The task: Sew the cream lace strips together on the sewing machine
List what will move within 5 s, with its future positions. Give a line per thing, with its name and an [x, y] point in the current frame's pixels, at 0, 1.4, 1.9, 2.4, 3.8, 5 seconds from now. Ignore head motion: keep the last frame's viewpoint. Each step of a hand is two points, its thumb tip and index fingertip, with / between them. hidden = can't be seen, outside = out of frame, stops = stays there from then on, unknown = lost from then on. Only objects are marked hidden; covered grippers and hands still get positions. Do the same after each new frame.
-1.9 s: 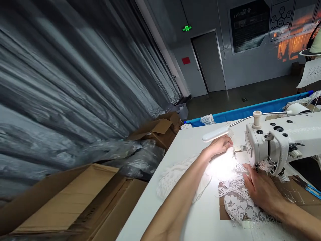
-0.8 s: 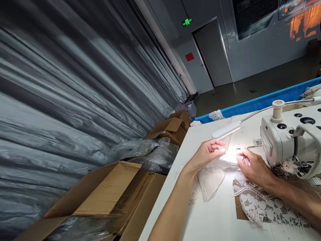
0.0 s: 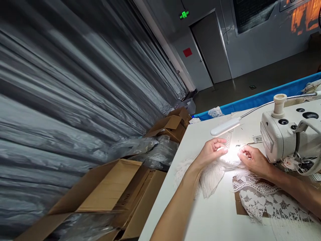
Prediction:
cream lace piece: [232, 154] [231, 155] [229, 143] [229, 144] [238, 183] [267, 185]
left hand: [230, 151]/[227, 143] [221, 149]/[225, 149] [221, 136]/[221, 135] [218, 136]/[216, 133] [242, 180]/[238, 179] [266, 194]/[266, 176]
right hand: [238, 154]/[240, 158] [241, 155]/[241, 160] [239, 166]/[232, 156] [236, 187]/[228, 193] [245, 188]/[235, 175] unknown

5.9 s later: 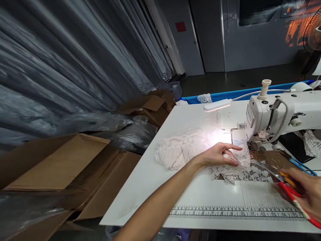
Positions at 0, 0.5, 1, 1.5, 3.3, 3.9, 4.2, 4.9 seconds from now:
cream lace piece: [241, 159] [235, 155] [235, 155] [229, 139] [234, 128] stops
red and yellow handled scissors: hidden [254, 172] [253, 172] [319, 176] outside outside outside [292, 144]
left hand: [239, 167]/[243, 150] [236, 165]/[240, 146] [237, 165]/[240, 143] [224, 125]/[229, 120] [248, 146]/[248, 150] [248, 146]/[250, 147] stops

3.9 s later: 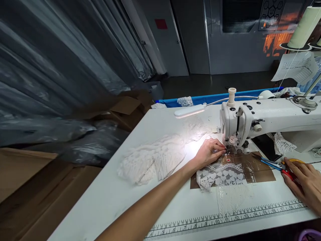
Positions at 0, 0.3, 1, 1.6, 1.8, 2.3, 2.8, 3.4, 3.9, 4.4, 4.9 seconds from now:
cream lace piece: [210, 137] [209, 138] [209, 136] [209, 136] [208, 136] [208, 137] [208, 136] [210, 134] [209, 130] stops
cream lace piece: [221, 175] [221, 175] [221, 175] [221, 175] [221, 175] [221, 175] [221, 175] [221, 175] [225, 176] [227, 174] [233, 185]
red and yellow handled scissors: [288, 169] [297, 175] [263, 147] [263, 147] [264, 148] [254, 151] [300, 180] [297, 174] stops
blue thread snips: [268, 163] [268, 163] [268, 163] [268, 163] [268, 163] [268, 163] [268, 163] [273, 168] stops
left hand: [226, 152]/[228, 152] [226, 152]/[228, 152] [226, 151]/[227, 153] [226, 151]/[227, 152] [226, 151]/[227, 153] [226, 152]/[227, 152] [223, 148]/[224, 148] [217, 138]/[217, 140] [213, 180]/[206, 183] [212, 174]/[213, 156] [232, 194]/[237, 180]
right hand: [286, 176]/[282, 161] [296, 168]/[295, 164] [257, 137]/[259, 139] [258, 136]/[259, 138] [259, 135]/[260, 138] [253, 137]/[253, 140] [290, 180]/[287, 165] [257, 171]/[251, 163] [238, 175]/[240, 180] [241, 158]/[242, 155] [226, 176]/[234, 182]

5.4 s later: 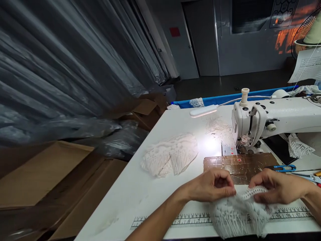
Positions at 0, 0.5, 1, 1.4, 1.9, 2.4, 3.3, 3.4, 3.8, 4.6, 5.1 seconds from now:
cream lace piece: [242, 211] [246, 174] [243, 174] [244, 170] [230, 173] [228, 171] [228, 171] [228, 171] [228, 171] [232, 175] [234, 171]
left hand: [237, 194]/[232, 194] [234, 176]/[237, 168] [228, 169]/[224, 173] [229, 170]/[233, 162] [236, 176]/[226, 154] [225, 163]/[221, 151] [226, 165]/[221, 152] [226, 164]/[221, 153] [227, 164]/[220, 152] [234, 165]/[236, 159] [236, 162]/[236, 154]
right hand: [251, 199]/[253, 200] [251, 157]/[255, 159] [251, 157]/[252, 162] [251, 157]/[255, 157] [234, 163]/[233, 162] [243, 162]/[234, 157] [246, 164]/[235, 160] [246, 166]/[234, 162] [247, 171]/[234, 169] [248, 171]/[234, 169] [248, 167]/[237, 164]

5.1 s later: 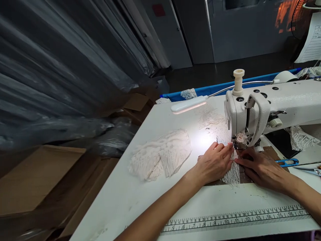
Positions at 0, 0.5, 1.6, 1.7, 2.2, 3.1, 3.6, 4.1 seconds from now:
cream lace piece: [232, 169] [232, 169] [234, 169] [234, 168] [235, 161] stops
left hand: [233, 161]/[234, 150] [232, 160]/[233, 151] [233, 158]/[233, 148] [233, 157]/[234, 150] [233, 157]/[234, 150] [231, 157]/[233, 155] [231, 159]/[231, 163] [232, 158]/[234, 159]
right hand: [247, 165]/[235, 162] [246, 164]/[234, 161] [245, 162]/[234, 158] [245, 162]/[234, 157] [245, 159]/[232, 153] [253, 153]/[245, 154] [242, 169]/[237, 160] [246, 164]/[235, 162]

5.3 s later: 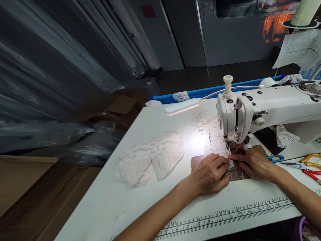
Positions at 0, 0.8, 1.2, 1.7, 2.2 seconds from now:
cream lace piece: [225, 153] [220, 148] stops
left hand: [230, 172]/[230, 167] [225, 166]/[228, 156] [226, 165]/[228, 153] [226, 163]/[226, 151] [227, 162]/[224, 154]
right hand: [239, 161]/[227, 158] [237, 156]/[227, 153] [237, 157]/[227, 154] [239, 154]/[234, 154] unknown

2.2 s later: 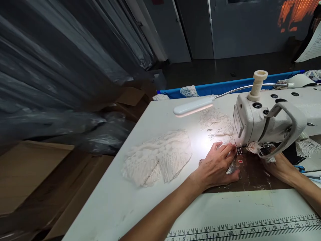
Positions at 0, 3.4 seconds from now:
cream lace piece: [230, 153] [196, 213]
left hand: [239, 169]/[236, 159] [181, 184]/[187, 187]

